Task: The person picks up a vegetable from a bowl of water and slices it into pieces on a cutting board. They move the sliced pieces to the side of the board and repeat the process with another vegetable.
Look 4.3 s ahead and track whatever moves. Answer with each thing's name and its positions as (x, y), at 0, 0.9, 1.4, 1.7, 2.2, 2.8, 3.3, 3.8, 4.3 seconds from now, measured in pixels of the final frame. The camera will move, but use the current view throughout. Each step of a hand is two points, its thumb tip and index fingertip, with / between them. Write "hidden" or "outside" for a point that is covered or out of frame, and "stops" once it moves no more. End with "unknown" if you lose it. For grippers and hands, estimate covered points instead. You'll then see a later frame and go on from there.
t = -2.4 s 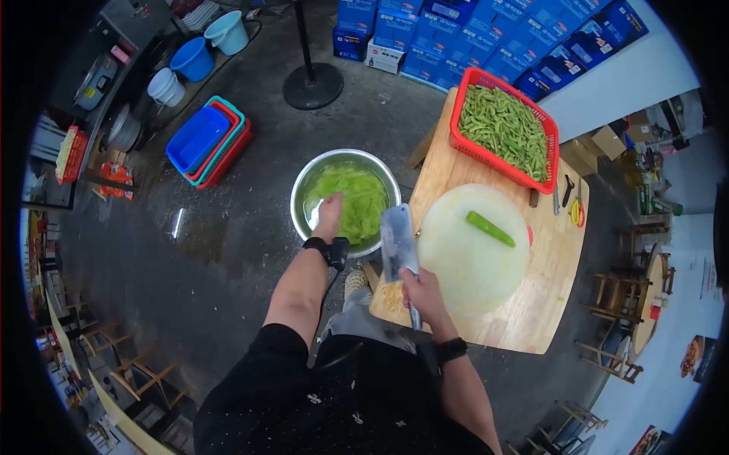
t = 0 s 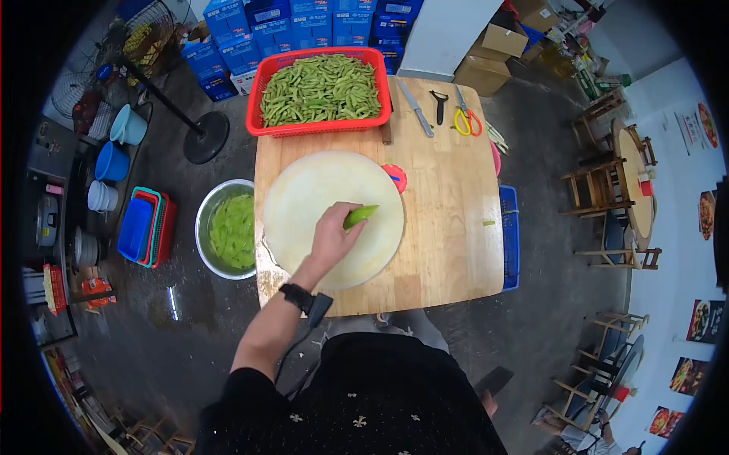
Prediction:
steel cleaver: (493, 383) (496, 257) (378, 226) (361, 224) (362, 227) (362, 227) (362, 227) (362, 227) (355, 223)
peeled green vegetable stalk: (352, 218) (405, 278) (410, 296) (384, 305) (381, 282) (391, 282) (353, 297) (321, 275) (326, 252)
left hand: (363, 223)/(361, 210) (428, 280)/(416, 247) (438, 311)/(419, 284) (406, 322)/(390, 293) (398, 299)/(390, 269) (408, 298)/(402, 270) (371, 302)/(361, 291) (351, 272)/(347, 259) (340, 258)/(334, 245)
right hand: (486, 394)/(478, 401) (503, 288)/(498, 289) (402, 253)/(396, 234) (391, 247)/(382, 235) (408, 280)/(402, 281) (514, 254)/(510, 262) (512, 277)/(512, 280) (498, 247)/(505, 242) (382, 247)/(383, 222)

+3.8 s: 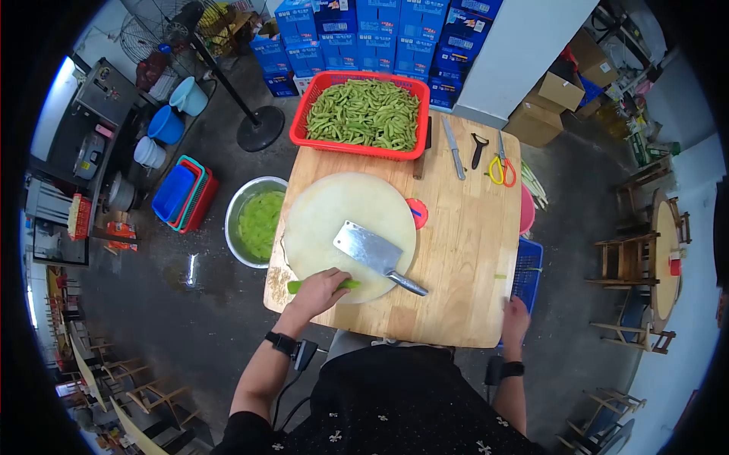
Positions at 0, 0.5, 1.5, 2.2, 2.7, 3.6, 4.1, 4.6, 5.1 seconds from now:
steel cleaver: (372, 251) (366, 246) (385, 260) (356, 266) (357, 267) (359, 267) (358, 268) (347, 262) (353, 259)
peeled green vegetable stalk: (322, 286) (332, 264) stops
left hand: (348, 290)/(348, 277) (344, 274)/(341, 261) (349, 272)/(351, 265) (350, 276)/(350, 268) (349, 279)/(350, 269) (349, 281)/(351, 271) (349, 281)/(351, 273) (351, 278)/(350, 270) (351, 275)/(349, 266)
right hand: (502, 303)/(510, 299) (386, 276)/(393, 252) (403, 286)/(404, 278) (384, 290)/(384, 280) (386, 291)/(387, 282) (390, 292)/(389, 283) (389, 291)/(389, 282) (378, 284)/(378, 276) (383, 283)/(384, 274)

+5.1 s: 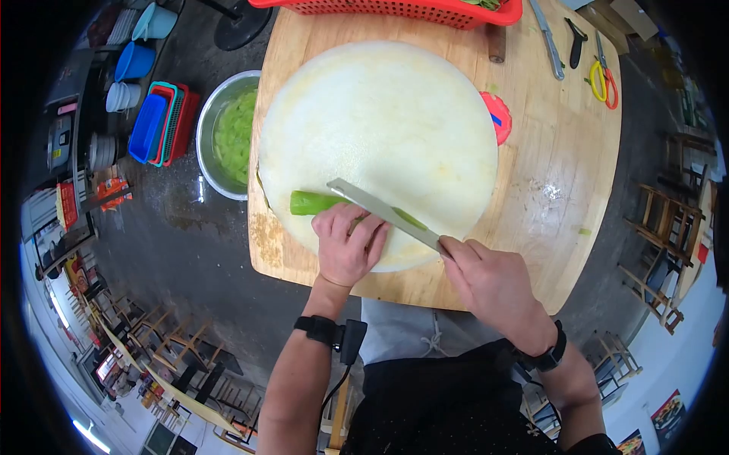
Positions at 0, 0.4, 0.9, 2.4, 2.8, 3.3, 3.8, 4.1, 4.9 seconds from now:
steel cleaver: (390, 216) (394, 231) (394, 234) (400, 205) (389, 229) (392, 233) (398, 236) (399, 236) (392, 231)
right hand: (446, 263)/(448, 247) (448, 273)/(452, 258) (452, 278)/(453, 261) (454, 255)/(459, 243) (445, 272)/(450, 259) (450, 275)/(454, 260) (459, 280)/(458, 261) (459, 279)/(459, 261) (453, 272)/(453, 255)

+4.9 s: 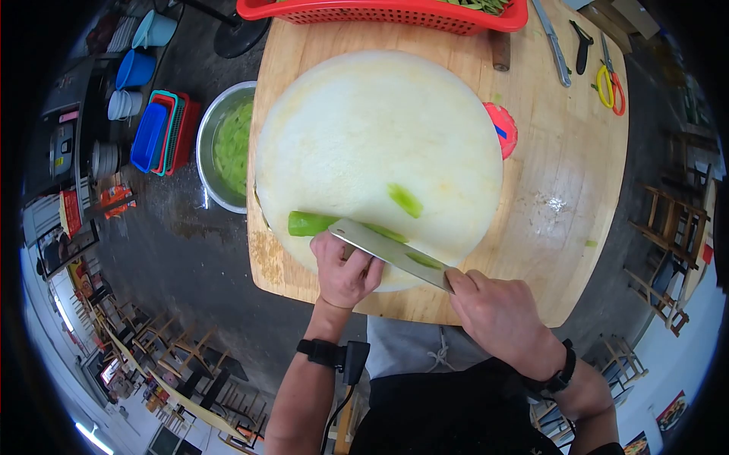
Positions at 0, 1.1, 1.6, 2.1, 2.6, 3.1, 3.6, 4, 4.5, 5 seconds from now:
steel cleaver: (393, 254) (382, 250) (384, 253) (381, 252) (359, 234) (380, 240) (372, 251) (372, 254) (377, 255) (366, 232)
left hand: (376, 254)/(375, 245) (370, 251)/(365, 242) stops
right hand: (455, 295)/(455, 278) (442, 293)/(450, 283) (450, 295)/(453, 285) (449, 298)/(447, 278) (424, 274)/(424, 260) (438, 286)/(444, 277) (437, 296)/(439, 283) (443, 298)/(445, 289) (442, 298)/(441, 281) (427, 274)/(428, 262)

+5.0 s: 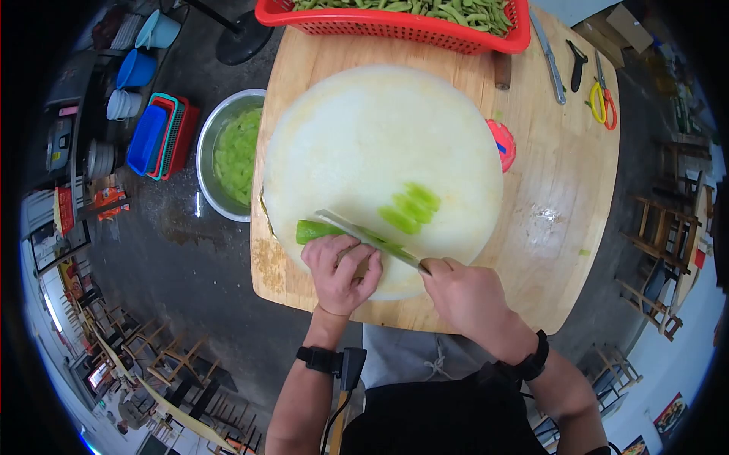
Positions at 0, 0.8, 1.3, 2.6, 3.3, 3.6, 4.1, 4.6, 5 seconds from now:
steel cleaver: (374, 241) (409, 251) (367, 259) (373, 263) (359, 249) (368, 245) (377, 247) (361, 259) (362, 261)
left hand: (374, 257)/(368, 251) (360, 256)/(357, 250) (359, 260)/(353, 250) (357, 259)/(351, 247) (358, 257)/(352, 249) (361, 255)/(355, 249) (357, 252)/(350, 246) (355, 256)/(343, 246) (357, 261)/(341, 243)
right hand: (432, 281)/(432, 270) (441, 286)/(447, 275) (429, 300)/(433, 288) (439, 309)/(441, 299) (427, 292)/(427, 283) (427, 284)/(429, 277) (426, 295)/(432, 286) (420, 304)/(424, 292) (425, 305)/(426, 291)

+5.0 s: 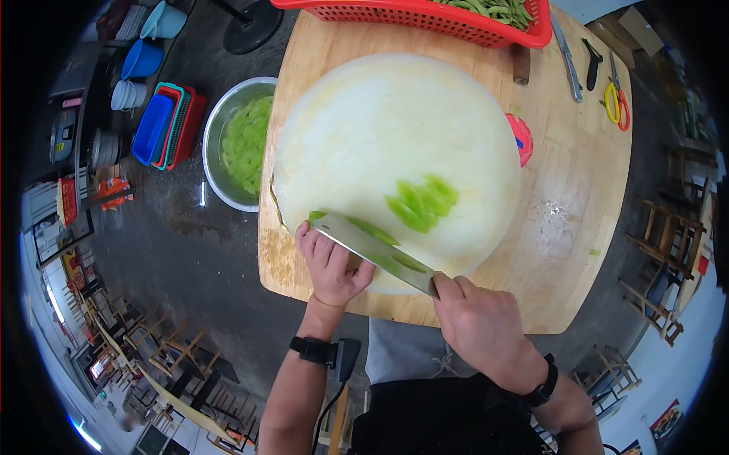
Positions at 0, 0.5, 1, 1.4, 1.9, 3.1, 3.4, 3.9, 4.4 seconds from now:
steel cleaver: (377, 254) (376, 253) (362, 239) (388, 219) (430, 204) (368, 248) stops
right hand: (441, 300)/(443, 286) (440, 300)/(440, 287) (428, 288)/(428, 276) (434, 267)/(439, 264) (467, 263)/(468, 263) (429, 297)/(436, 287) (431, 301)/(432, 285) (432, 302)/(435, 288) (434, 305)/(438, 291)

